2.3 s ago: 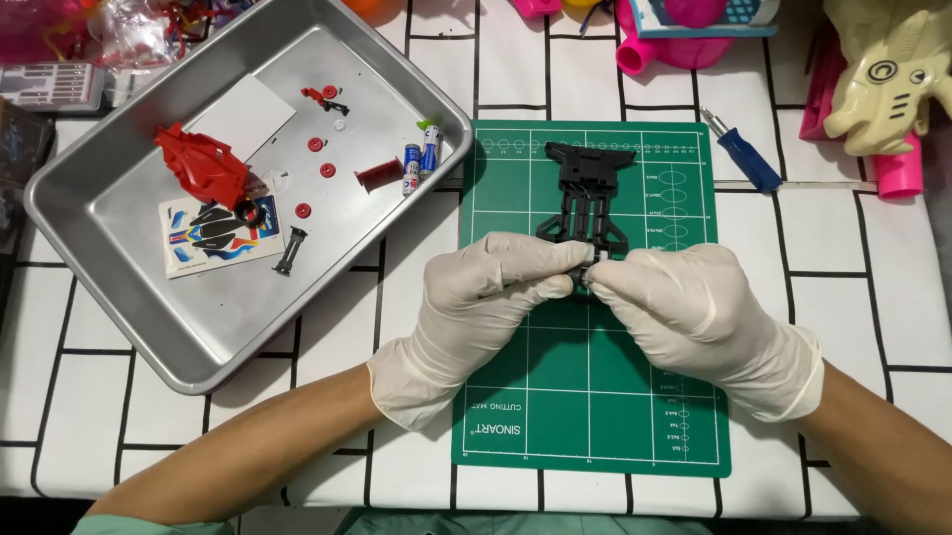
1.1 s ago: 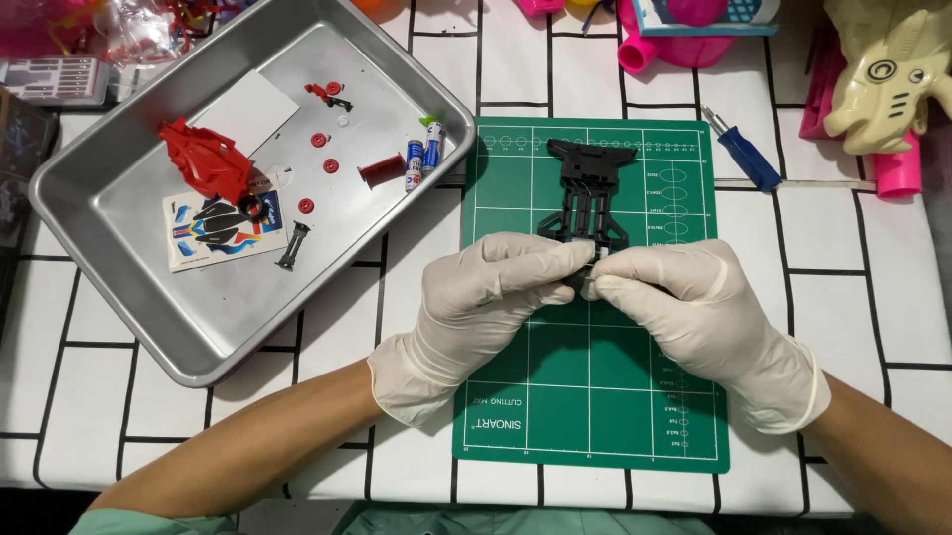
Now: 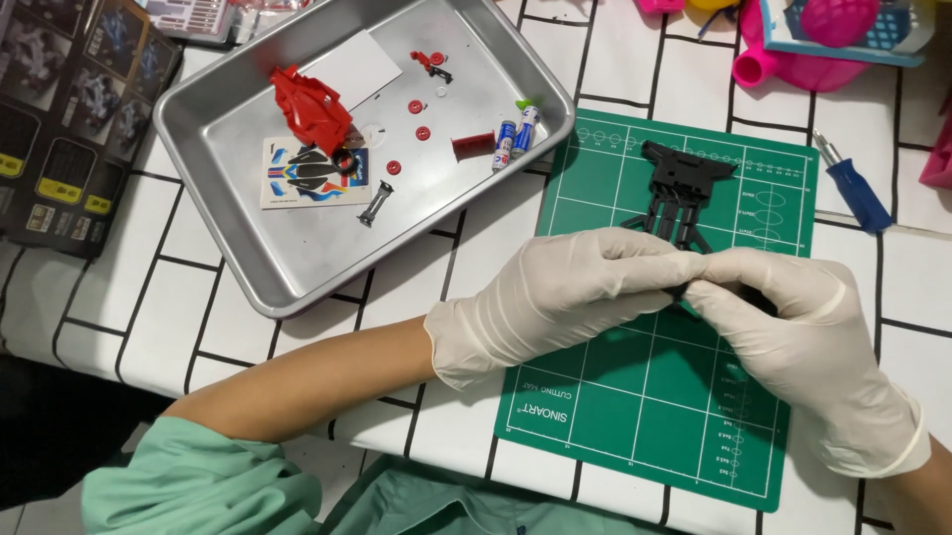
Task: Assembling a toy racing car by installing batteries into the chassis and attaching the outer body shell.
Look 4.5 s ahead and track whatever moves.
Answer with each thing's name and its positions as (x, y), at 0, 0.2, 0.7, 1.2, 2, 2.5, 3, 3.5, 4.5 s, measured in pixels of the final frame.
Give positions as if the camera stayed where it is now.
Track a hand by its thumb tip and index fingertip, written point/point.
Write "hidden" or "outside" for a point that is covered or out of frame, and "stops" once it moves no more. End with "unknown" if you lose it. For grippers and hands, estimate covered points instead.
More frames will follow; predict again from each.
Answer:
black wheel with metal axle: (689, 272) (691, 270) (707, 249) (709, 248) (691, 258) (677, 280) (675, 288) (673, 289) hidden
black toy wheel: (344, 160) (344, 160) hidden hidden (667, 238) (664, 272) (667, 286) stops
red car body shell: (312, 110) (312, 110) (301, 84) (312, 86) (350, 102) stops
left hand: (663, 298)/(704, 264) (650, 271)/(684, 243) (320, 171)/(346, 157) (312, 155)/(319, 167) (660, 256)/(676, 206) (663, 300)/(675, 244) (665, 318)/(675, 258) (665, 321)/(672, 259) (663, 317)/(658, 268)
right hand: (693, 288)/(684, 275) (699, 276)/(697, 266) (722, 254)/(716, 239) (725, 257)/(719, 248) (702, 270)/(694, 257) (687, 289)/(684, 275) (684, 296)/(680, 283) (681, 295)/(680, 280) (676, 293)/(676, 281)

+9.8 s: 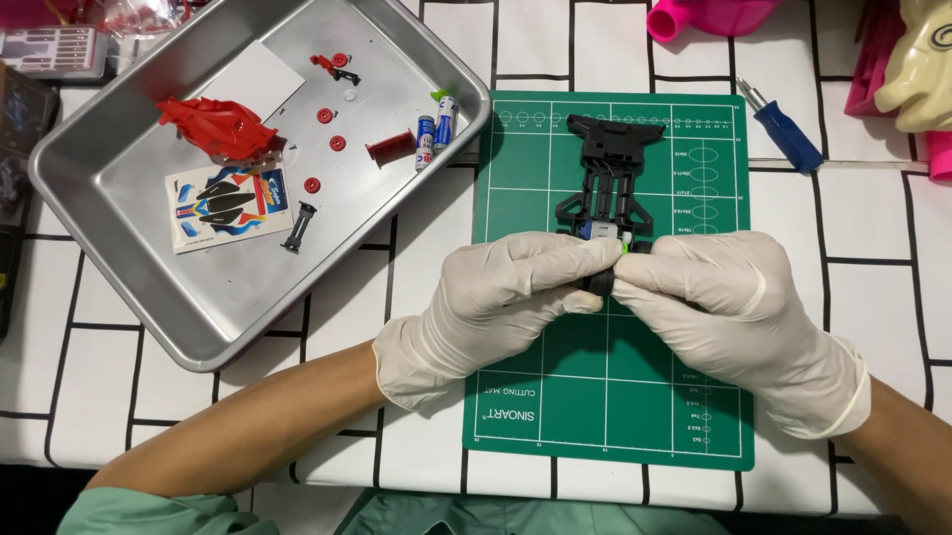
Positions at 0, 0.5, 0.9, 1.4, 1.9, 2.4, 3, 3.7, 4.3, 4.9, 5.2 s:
black toy wheel: (599, 282) (596, 288) (605, 275) (599, 284) (607, 273) (601, 277) (600, 259) (601, 249) (595, 185) (585, 193) (583, 202)
left hand: (601, 307)/(604, 249) (603, 321)/(598, 254) (600, 309)/(595, 242) (582, 278)/(600, 261) (599, 302)/(599, 240) (581, 291)/(588, 259) (590, 284)/(589, 228) (592, 280)/(587, 210) (595, 213)/(590, 153) (580, 214)/(577, 163) (581, 231)/(574, 186)
right hand: (616, 282)/(611, 275) (614, 284)/(607, 276) (620, 276)/(618, 267) (610, 284)/(606, 273) (619, 274)/(620, 266) (617, 280)/(619, 267) (632, 265)/(623, 246) (628, 262)/(623, 246) (624, 197)/(618, 181) (613, 204)/(609, 186) (611, 223)/(605, 208)

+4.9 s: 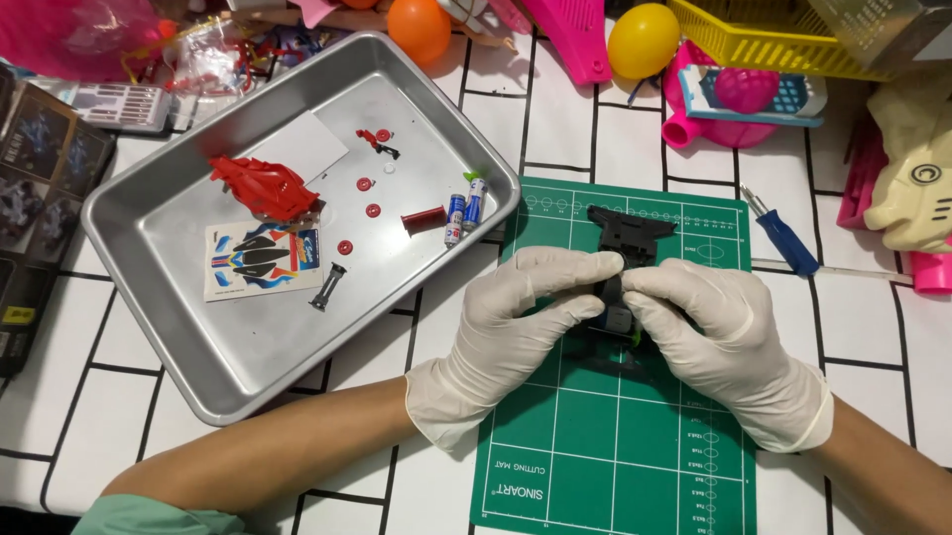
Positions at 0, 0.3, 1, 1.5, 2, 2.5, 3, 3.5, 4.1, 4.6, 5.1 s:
black wheel with metal axle: hidden hidden hidden hidden (604, 278) hidden hidden hidden hidden (623, 291) (632, 302)
black toy wheel: (610, 290) (608, 299) (606, 296) (600, 292) (580, 275) (573, 304) hidden hidden hidden hidden hidden
left hand: (603, 307)/(604, 263) (604, 324)/(601, 284) (603, 320)/(592, 279) (601, 321)/(594, 255) (586, 298)/(582, 246) (600, 311)/(609, 285) (588, 321)/(622, 298) (604, 328)/(634, 313) (580, 364)/(645, 299) (593, 299)/(625, 275) (592, 275)/(562, 296)
right hand: (632, 297)/(629, 280) (628, 312)/(622, 298) (623, 306)/(621, 289) (622, 300)/(618, 286) (616, 292)/(618, 268) (621, 309)/(609, 294) (637, 316)/(616, 304) (655, 311)/(627, 327) (646, 311)/(644, 317) (638, 304)/(619, 284) (637, 320)/(603, 297)

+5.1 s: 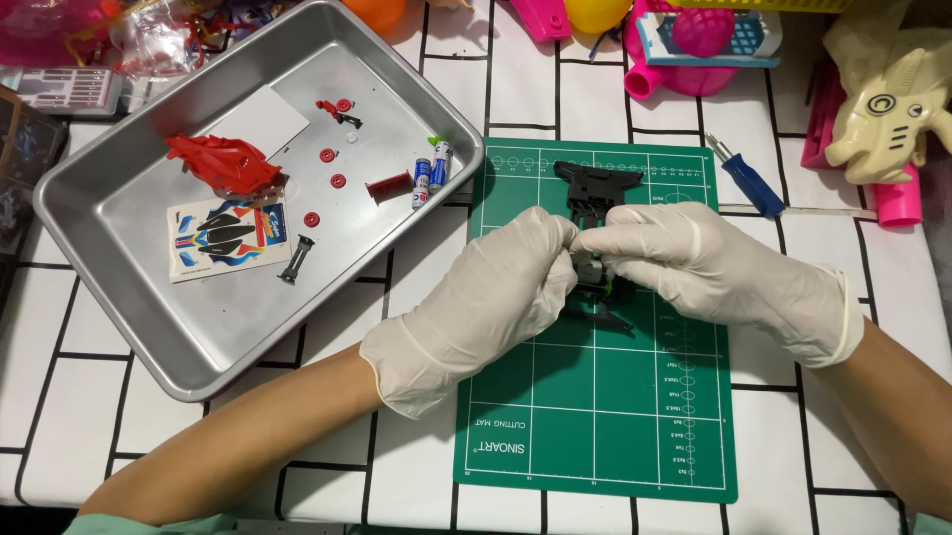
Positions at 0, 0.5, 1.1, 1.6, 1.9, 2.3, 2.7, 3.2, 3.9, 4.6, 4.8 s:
black wheel with metal axle: (605, 250) (615, 261) (608, 237) (619, 220) (655, 205) (659, 198) (651, 204) (646, 207) (639, 202) (660, 193) (659, 198)
left hand: (561, 223)/(533, 246) (525, 241)/(563, 227) (584, 244)/(579, 236) (578, 224)/(585, 206) (542, 204)/(569, 182) (578, 216)/(568, 172) (583, 221)/(567, 181) (584, 224)/(566, 185) (577, 215)/(569, 195) stops
right hand: (611, 268)/(575, 246) (641, 264)/(576, 192) (633, 241)/(595, 234) (636, 223)/(614, 217) (661, 206)/(657, 201) (674, 192)/(668, 192) (672, 198)/(664, 197) (666, 204)/(658, 199) (640, 200)/(634, 186) (643, 218)/(651, 169) (643, 216)/(651, 173)

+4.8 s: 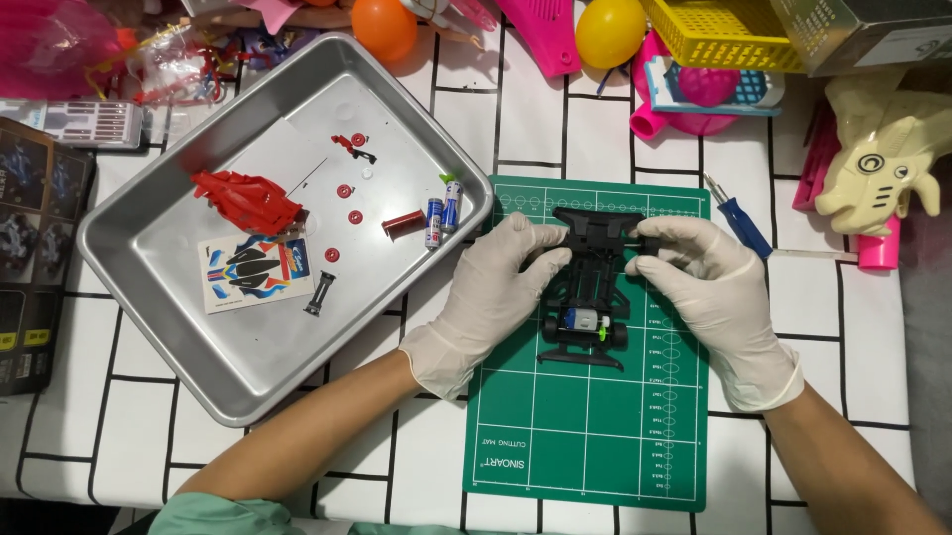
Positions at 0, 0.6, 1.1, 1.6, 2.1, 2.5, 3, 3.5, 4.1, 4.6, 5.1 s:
black toy car chassis: (591, 282) (591, 284) (593, 285) (594, 286) (594, 286) (593, 286) (595, 288) (597, 294) (608, 292) stops
left hand: (566, 256)/(568, 234) (565, 258)/(569, 237) (565, 261)/(564, 236) (565, 260)/(564, 235) (566, 262)/(565, 237) (565, 262)/(565, 236) (566, 263)/(567, 239) (571, 269)/(571, 243) (523, 278)/(563, 220) (539, 249)/(560, 242) (563, 273)/(560, 234)
right hand: (634, 263)/(643, 222) (628, 267)/(639, 228) (635, 263)/(640, 231) (637, 262)/(642, 230) (637, 264)/(642, 233) (639, 263)/(643, 232) (632, 266)/(638, 235) (631, 271)/(635, 200) (628, 254)/(631, 217) (635, 251)/(625, 220) (636, 251)/(623, 222)

